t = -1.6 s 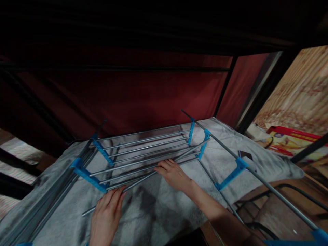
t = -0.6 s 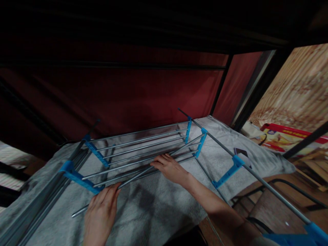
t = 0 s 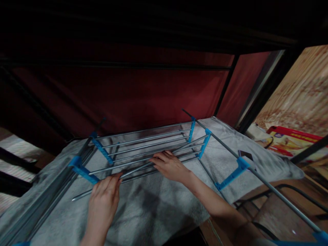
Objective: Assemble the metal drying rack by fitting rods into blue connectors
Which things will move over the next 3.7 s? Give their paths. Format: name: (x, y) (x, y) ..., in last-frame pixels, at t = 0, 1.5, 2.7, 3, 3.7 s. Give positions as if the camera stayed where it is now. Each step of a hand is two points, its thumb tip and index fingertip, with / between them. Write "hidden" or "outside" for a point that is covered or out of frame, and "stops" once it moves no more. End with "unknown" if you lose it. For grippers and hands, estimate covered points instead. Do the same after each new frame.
silver metal rod: (148, 165) (160, 150) (159, 151) (159, 150) (161, 148)
silver metal rod: (153, 156) (162, 148) stops
left hand: (122, 182)/(124, 174) (70, 177)/(75, 174) (73, 174)/(77, 175) (75, 170)/(75, 170) (80, 169)/(80, 173)
right hand: (157, 166)/(151, 162) (145, 156)/(135, 156) (144, 156)/(135, 155) stops

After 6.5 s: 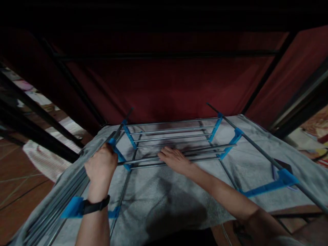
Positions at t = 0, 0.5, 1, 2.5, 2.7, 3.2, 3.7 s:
silver metal rod: (177, 156) (175, 165) (174, 164) (172, 185) (177, 183) stops
silver metal rod: (177, 154) (174, 163) (168, 163) (172, 181) (178, 162) (178, 152) (180, 142)
left hand: (110, 151)/(111, 152) (114, 148)/(109, 150) (115, 147)/(109, 149) (113, 147)/(109, 151) (111, 149)/(111, 150) (111, 152)/(111, 149) (111, 150)/(111, 149)
right hand: (163, 159)/(162, 159) (158, 171)/(160, 167) (160, 168)/(160, 169) (157, 190)/(158, 185) (161, 166)/(163, 162) (154, 153)/(154, 153) (152, 147)/(153, 148)

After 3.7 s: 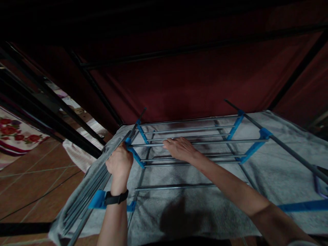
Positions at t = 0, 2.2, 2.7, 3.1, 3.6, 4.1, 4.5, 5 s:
silver metal rod: (194, 143) (175, 142) (176, 142) (176, 142) (176, 142) (176, 142) (176, 142) (180, 141)
left hand: (126, 148)/(127, 148) (258, 142)/(259, 137) (257, 138)/(257, 137) (257, 137)/(256, 136) (256, 138)/(255, 136) (256, 138)/(255, 137) (256, 138)/(255, 137) (219, 141)/(215, 133)
right hand: (164, 147)/(165, 147) (254, 120)/(248, 126) stops

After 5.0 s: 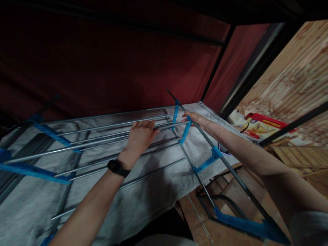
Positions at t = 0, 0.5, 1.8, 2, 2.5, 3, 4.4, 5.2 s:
metal rack frame with blue connectors: (141, 149) (138, 149) (129, 152) (129, 152) (129, 152) (122, 157) (129, 152) (129, 152)
silver metal rod: (136, 180) (136, 180) (136, 180) (136, 180) (136, 180) (136, 180) (128, 179) (124, 170)
silver metal rod: (122, 138) (119, 137) (118, 138) (116, 139) (113, 140) (110, 138) stops
left hand: (158, 131)/(155, 124) (106, 145)/(102, 131) outside outside outside/(1, 166) outside (100, 195)/(106, 185) (96, 190)/(101, 179)
right hand: (185, 112)/(182, 117) (184, 113)/(182, 119) (185, 115)/(184, 119) (186, 115)/(184, 120) (184, 114)/(184, 118) (138, 171)/(137, 174) (114, 187)/(118, 183) (111, 177)/(117, 173)

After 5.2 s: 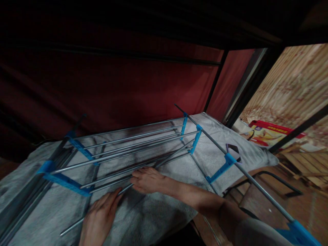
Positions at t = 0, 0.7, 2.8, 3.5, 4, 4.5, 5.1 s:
metal rack frame with blue connectors: (149, 163) (149, 163) (142, 161) (141, 159) stops
silver metal rod: (141, 180) (140, 177) (146, 163) (145, 162) (144, 161) stops
left hand: (120, 200)/(122, 189) (120, 195)/(123, 184) (40, 183)/(70, 178) (45, 180)/(64, 182) (53, 178)/(64, 182) unknown
right hand: (132, 187)/(136, 184) (133, 182)/(136, 180) (123, 173)/(123, 173) (116, 174)/(112, 175) (115, 175)/(114, 176) (115, 175)/(115, 176) (92, 181)/(97, 182)

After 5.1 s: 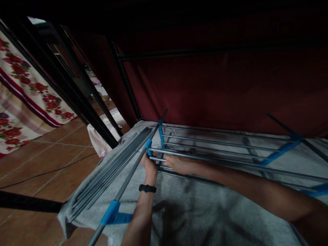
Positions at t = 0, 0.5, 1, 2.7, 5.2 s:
silver metal rod: (209, 169) (209, 169) (208, 169) (209, 170) (207, 163)
right hand: (164, 164)/(166, 166) (166, 166)/(168, 167) (165, 166)/(166, 167) (158, 163)/(158, 164) (291, 207)/(290, 196)

